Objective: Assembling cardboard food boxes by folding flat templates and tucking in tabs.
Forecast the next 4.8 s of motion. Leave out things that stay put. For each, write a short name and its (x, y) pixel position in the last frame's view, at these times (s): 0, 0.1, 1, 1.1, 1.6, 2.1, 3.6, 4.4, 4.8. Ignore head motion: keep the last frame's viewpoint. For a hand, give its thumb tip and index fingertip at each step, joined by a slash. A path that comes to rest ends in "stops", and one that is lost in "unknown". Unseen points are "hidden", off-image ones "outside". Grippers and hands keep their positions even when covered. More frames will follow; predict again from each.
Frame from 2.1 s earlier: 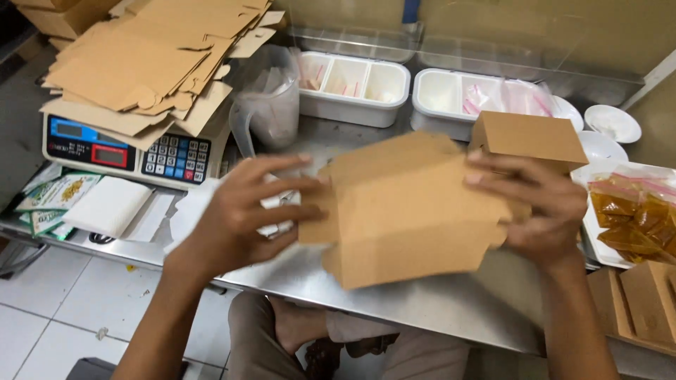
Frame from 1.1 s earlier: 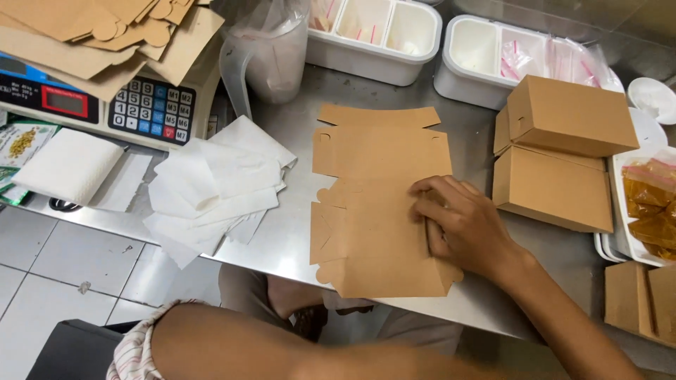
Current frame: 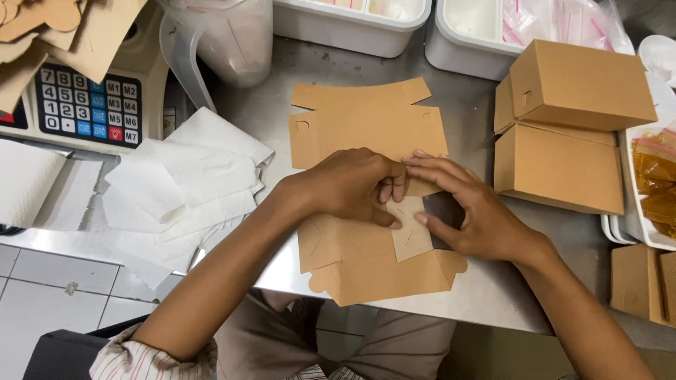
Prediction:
left hand: (394, 229)/(392, 203) (395, 229)/(392, 203) (394, 229)/(394, 202) (394, 229)/(394, 202) (385, 228)/(393, 202) (364, 191)/(360, 192) (339, 209)/(337, 194) (355, 249)/(338, 209) (349, 225)/(335, 195)
right hand: (416, 217)/(404, 168) (415, 209)/(403, 169) (420, 226)/(400, 168) (418, 214)/(403, 166) (419, 193)/(402, 173) (419, 236)/(392, 181) (426, 234)/(365, 219) stops

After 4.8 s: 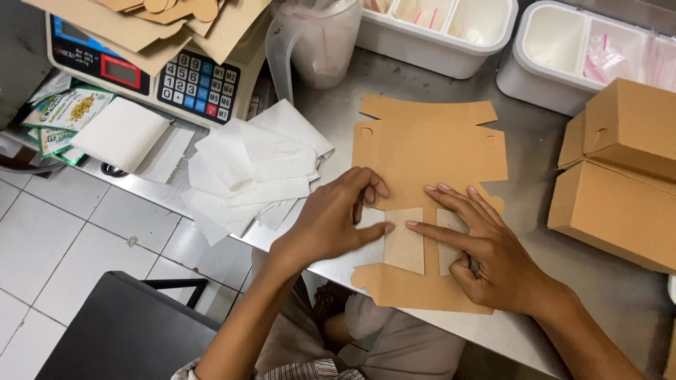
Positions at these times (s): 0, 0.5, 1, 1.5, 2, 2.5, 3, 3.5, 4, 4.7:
flat brown cardboard box template: (428, 198) (427, 199) (426, 200) (428, 200) (428, 202) (429, 200) (433, 201) (437, 322) (510, 184) (425, 274)
left hand: (391, 229)/(384, 198) (388, 259)/(384, 211) (392, 245)/(392, 208) (394, 246)/(396, 206) (393, 241)/(397, 200) (386, 265)/(400, 211) (383, 258)/(398, 211) (364, 330)/(358, 273) (429, 159)/(417, 121) (441, 223)/(454, 212)
right hand: (466, 257)/(409, 227) (466, 255)/(410, 227) (466, 257)/(410, 227) (465, 259)/(411, 229) (466, 254)/(411, 229) (479, 252)/(442, 202) (475, 247)/(450, 235) (561, 317)/(570, 285) (572, 273)/(570, 238) (506, 309)/(503, 312)

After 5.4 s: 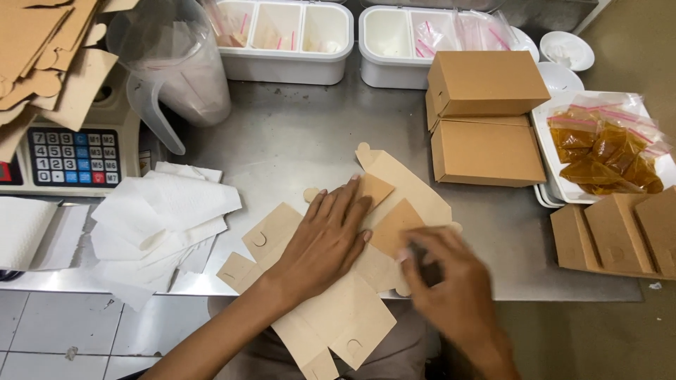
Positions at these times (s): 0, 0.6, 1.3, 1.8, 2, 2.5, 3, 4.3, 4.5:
flat brown cardboard box template: (343, 262) (334, 244) (318, 227) (311, 220) stops
left hand: (367, 231)/(369, 204) (384, 246)/(352, 206) (383, 274)/(384, 189) (374, 261)/(382, 201) (368, 271)/(385, 209) (366, 245)/(377, 206) (364, 246)/(375, 206) (366, 255)/(377, 203) (366, 254)/(378, 204)
right hand: (406, 255)/(401, 236) (449, 216)/(447, 213) (392, 272)/(386, 248) (397, 260)/(394, 247) (405, 217)/(411, 220) (394, 215)/(405, 216) (381, 258)/(393, 250) (395, 207)/(406, 209) (386, 232)/(402, 229)

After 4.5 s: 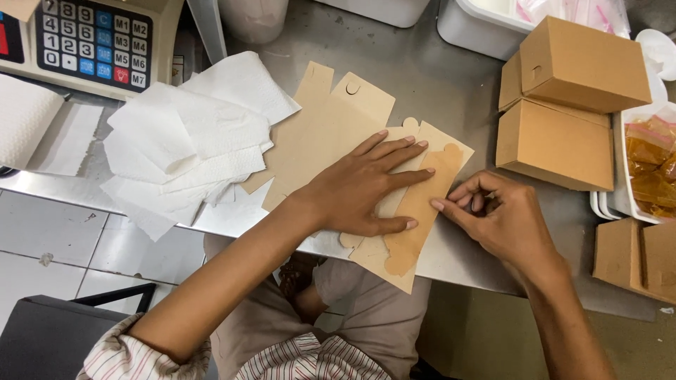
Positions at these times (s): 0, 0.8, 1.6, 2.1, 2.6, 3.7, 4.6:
flat brown cardboard box template: (359, 173) (362, 174) (360, 176) (367, 175) (377, 181) (377, 213) (374, 202)
left hand: (413, 226)/(434, 175) (413, 226)/(434, 173) (416, 229)/(433, 178) (430, 208)/(438, 151) (423, 185)/(436, 142) (432, 238)/(433, 175) (433, 250)/(454, 195)
right hand: (434, 206)/(452, 206) (416, 251)/(440, 234) (458, 173)/(462, 175) (426, 243)/(456, 231) (471, 253)/(450, 241) (508, 235)/(489, 220) (472, 204)/(485, 201)

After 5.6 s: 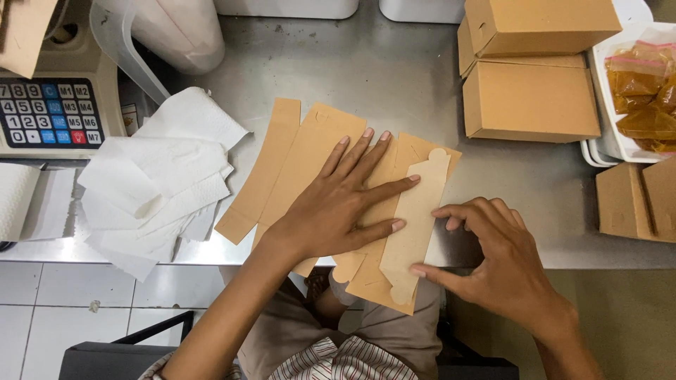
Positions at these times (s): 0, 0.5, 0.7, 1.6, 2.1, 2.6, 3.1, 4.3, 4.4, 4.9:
right hand: (414, 273)/(437, 222) (439, 196)/(455, 174) (448, 185)/(462, 162) (422, 262)/(448, 184) (434, 219)/(458, 153) (444, 183)/(463, 146) (444, 184)/(461, 150) (427, 220)/(449, 159) (426, 222)/(450, 158) (421, 233)/(443, 161)

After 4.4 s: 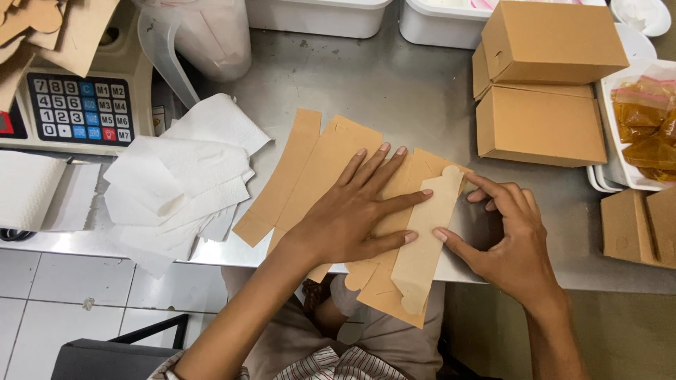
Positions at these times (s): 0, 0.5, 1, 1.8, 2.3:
flat brown cardboard box template: (357, 213) (356, 214) (352, 213) (409, 231) (404, 152)
left hand: (413, 238)/(430, 194) (414, 237)/(430, 193) (418, 231)/(418, 159) (411, 234)/(431, 181) (390, 250)/(413, 230)
right hand: (439, 235)/(465, 174) (434, 244)/(460, 177) (442, 242)/(437, 201) (527, 298)/(520, 268) (489, 201)/(504, 181)

